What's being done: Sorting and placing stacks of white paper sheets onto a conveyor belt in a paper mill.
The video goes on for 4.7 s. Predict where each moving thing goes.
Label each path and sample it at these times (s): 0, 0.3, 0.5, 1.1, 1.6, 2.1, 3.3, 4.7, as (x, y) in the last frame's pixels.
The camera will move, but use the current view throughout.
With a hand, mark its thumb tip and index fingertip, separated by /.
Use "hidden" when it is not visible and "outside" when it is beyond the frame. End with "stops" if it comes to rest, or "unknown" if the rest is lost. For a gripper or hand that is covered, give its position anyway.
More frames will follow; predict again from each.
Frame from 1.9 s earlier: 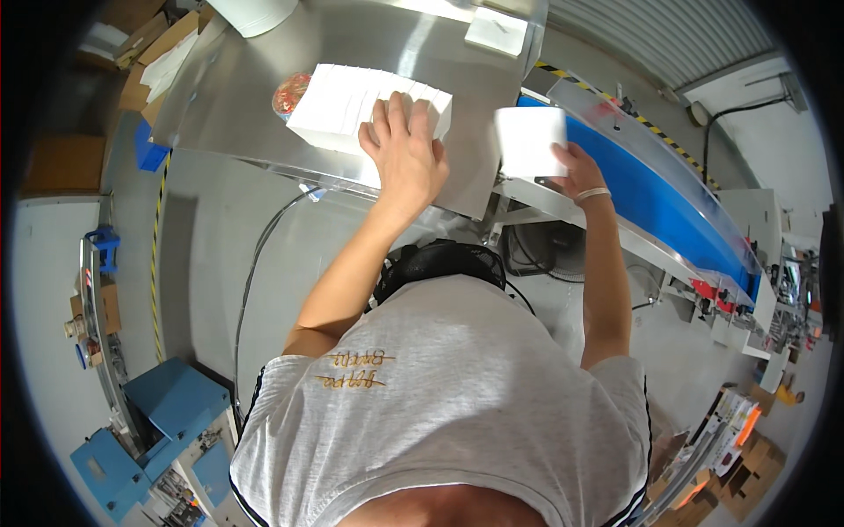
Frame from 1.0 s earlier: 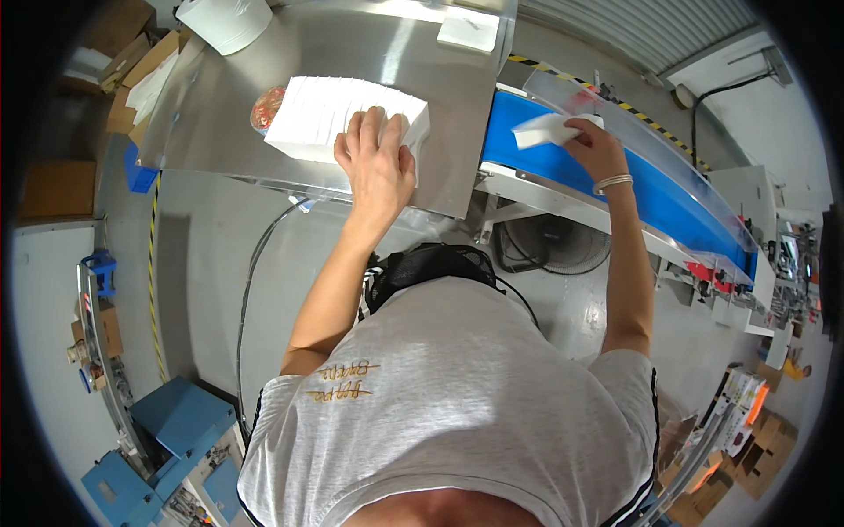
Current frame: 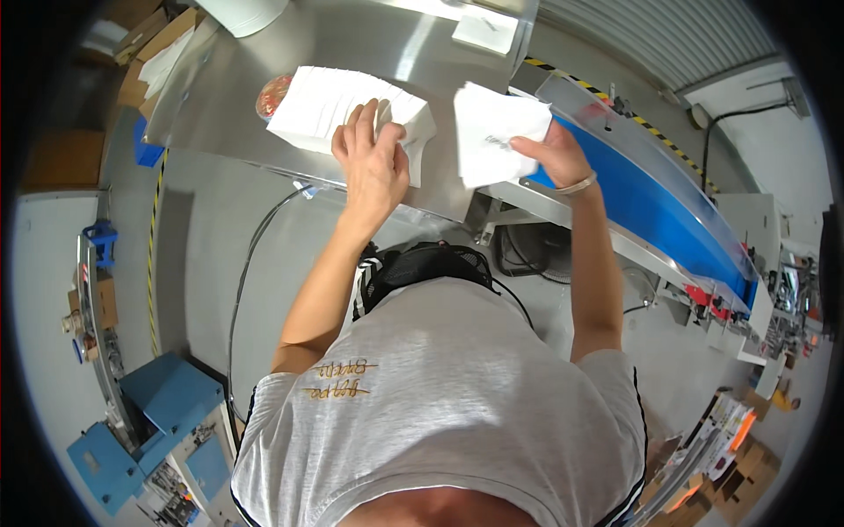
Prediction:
white paper bundle: (498, 134) (452, 141) (454, 134) (477, 134) (460, 174) (396, 131) (413, 112) (658, 338)
left hand: (395, 149)/(399, 131) (395, 154)/(402, 139) (394, 156)/(404, 137) (395, 151)/(403, 117) (401, 154)/(387, 128) (398, 172)/(385, 139) (390, 189)/(407, 146) (395, 170)/(412, 138)
right hand: (514, 141)/(512, 121) (460, 154)/(460, 128) (456, 146)/(455, 126) (467, 128)/(466, 116) (454, 164)/(442, 149) (436, 140)/(427, 116) (441, 142)/(436, 117) (449, 146)/(440, 113)

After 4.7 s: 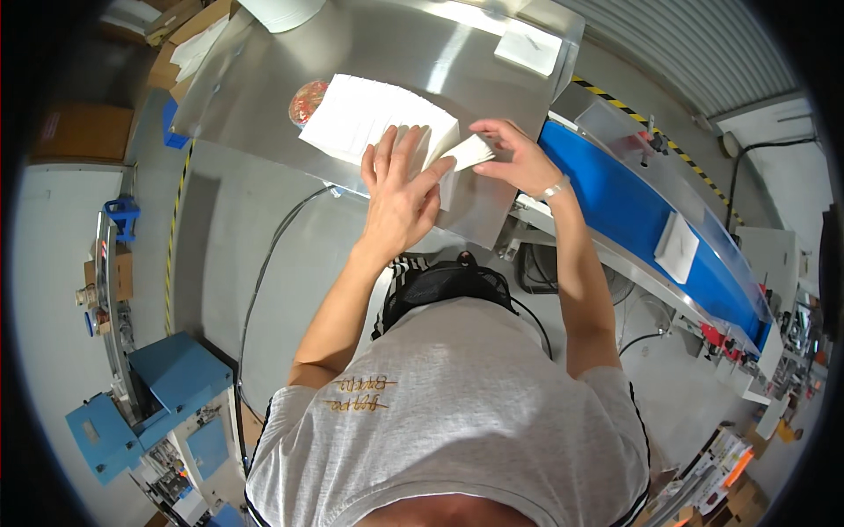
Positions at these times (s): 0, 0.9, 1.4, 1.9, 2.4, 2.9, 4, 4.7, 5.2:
white paper bundle: (467, 154) (590, 172) (657, 248) (657, 248) (657, 248) hidden hidden hidden hidden
white paper bundle: hidden hidden hidden (456, 134) (511, 74) (488, 73) stops
white paper bundle: hidden hidden hidden hidden hidden (406, 156) (593, 182) (618, 335) (618, 335)
white paper bundle: hidden hidden hidden hidden hidden hidden hidden (359, 166) (358, 191)
left hand: (428, 191)/(448, 160) (408, 144)/(438, 136) (431, 162)/(430, 126) (430, 171)/(442, 139) (425, 163)/(424, 131) (428, 169)/(435, 139) (424, 141)/(424, 116) (421, 143)/(436, 116) (393, 112)/(426, 104)
right hand: (483, 169)/(477, 133) (607, 161)/(609, 161) (520, 153)/(524, 118) (476, 144)/(471, 110) (526, 92)/(552, 87) (462, 144)/(453, 113) (613, 168)/(619, 170) (455, 131)/(450, 102) (473, 116)/(462, 97)

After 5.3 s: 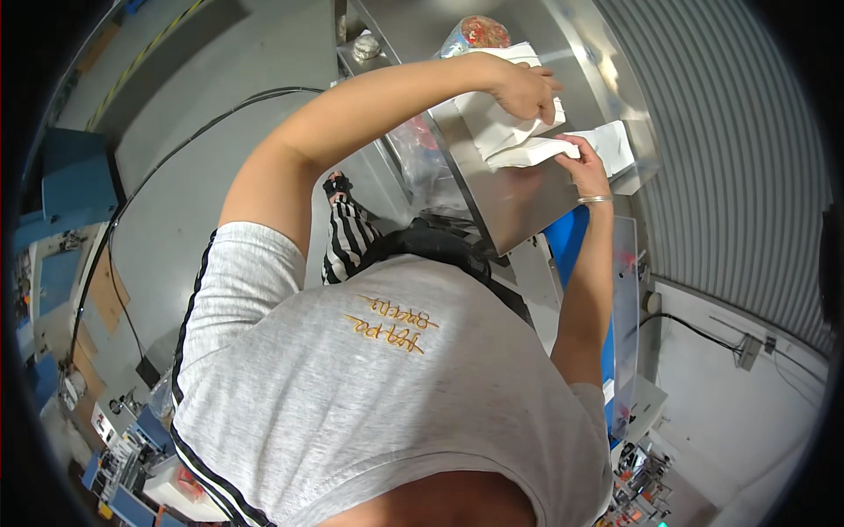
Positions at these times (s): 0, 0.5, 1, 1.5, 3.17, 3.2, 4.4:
white paper bundle: (531, 153) (587, 213) (593, 291) (628, 350) hidden hidden hidden
white paper bundle: hidden hidden hidden (535, 139) (596, 168) stops
white paper bundle: hidden hidden hidden hidden (633, 202) (641, 208) (597, 239)
left hand: (531, 108)/(547, 123) (536, 128)/(539, 118) (511, 129)/(542, 107) (509, 137)/(537, 127) (526, 198)/(551, 165) (523, 196)/(551, 167) (520, 172)/(543, 158)
right hand: (555, 157)/(558, 140) (595, 209)/(590, 195) (597, 289)/(611, 307) (544, 162)/(560, 142) (538, 190)/(554, 167) (540, 189)/(556, 166) (572, 235)/(572, 233)

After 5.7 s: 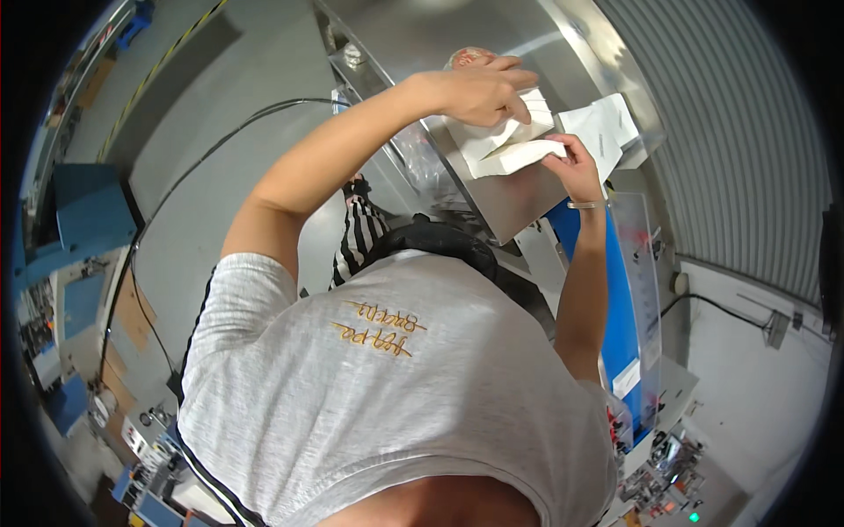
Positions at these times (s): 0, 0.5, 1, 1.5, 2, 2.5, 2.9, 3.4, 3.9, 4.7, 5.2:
white paper bundle: (517, 158) (529, 168) (600, 279) (618, 370) (618, 370) (618, 370) hidden hidden hidden hidden hidden
white paper bundle: hidden hidden hidden (538, 133) (517, 153) (596, 150) (605, 157) stops
white paper bundle: hidden hidden hidden hidden hidden hidden (574, 129) (483, 126) (544, 111) (611, 110) (584, 156)
left hand: (499, 111)/(524, 120) (516, 138)/(528, 122) (499, 136)/(528, 123) (513, 131)/(532, 122) (503, 106)/(528, 112) (498, 127)/(524, 109) (492, 130)/(522, 113) (502, 59)/(506, 75) (511, 134)/(525, 108) (494, 133)/(514, 121) (496, 124)/(511, 99)
right hand: (542, 157)/(546, 138) (554, 179)/(559, 169) (604, 261)/(624, 266) (528, 145)/(532, 125) (544, 155)/(543, 133) (613, 164)/(641, 157) (528, 137)/(544, 113) (535, 118)/(546, 98) (529, 124)/(542, 104) (525, 139)/(538, 113) (545, 162)/(547, 153)

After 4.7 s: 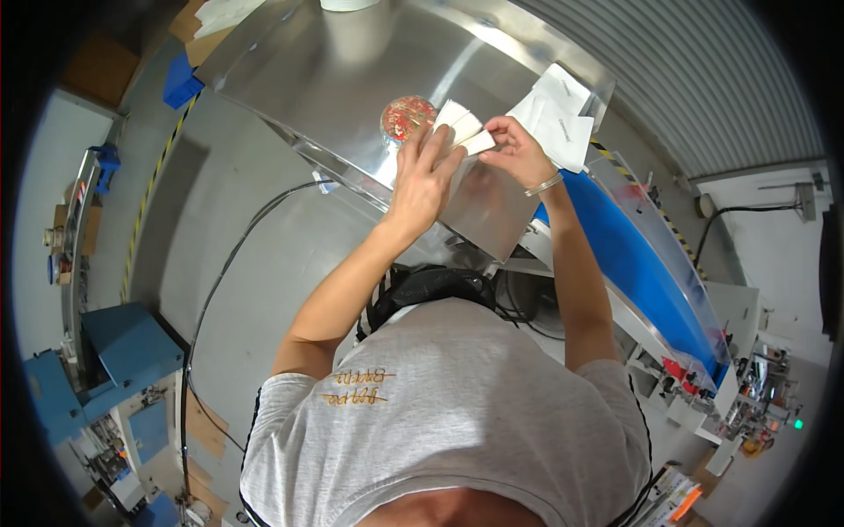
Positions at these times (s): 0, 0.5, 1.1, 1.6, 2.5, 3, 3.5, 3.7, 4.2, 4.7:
white paper bundle: (561, 136) (561, 136) (561, 136) (561, 136) (561, 136) (561, 136) (535, 112) (536, 129) (497, 323) (290, 482)
white paper bundle: (475, 142) (503, 174) (609, 242) (737, 353) (737, 353) (737, 353) hidden hidden hidden hidden
white paper bundle: (464, 126) (464, 126) (464, 126) (494, 159) (728, 353) (728, 353) (728, 353) (728, 353) hidden hidden
white paper bundle: (451, 112) (451, 112) (451, 112) (457, 123) (622, 287) (655, 265) (714, 318) (714, 318) (714, 318) hidden
left hand: (449, 170)/(460, 151) (446, 161)/(447, 133) (431, 158)/(446, 138) (432, 157)/(427, 122) (561, 228)/(573, 220) (563, 240)/(563, 236) (517, 105)/(496, 101) (526, 120)/(516, 118) (515, 258)/(530, 259) (319, 451)/(335, 445)
right hand: (482, 158)/(483, 128) (511, 169)/(510, 160) (606, 224)/(632, 223) (486, 155)/(486, 142) (613, 238)/(588, 220) (640, 259)/(647, 263) (532, 127)/(542, 137) (523, 143)/(529, 152) (492, 291)/(525, 290) (299, 460)/(324, 464)

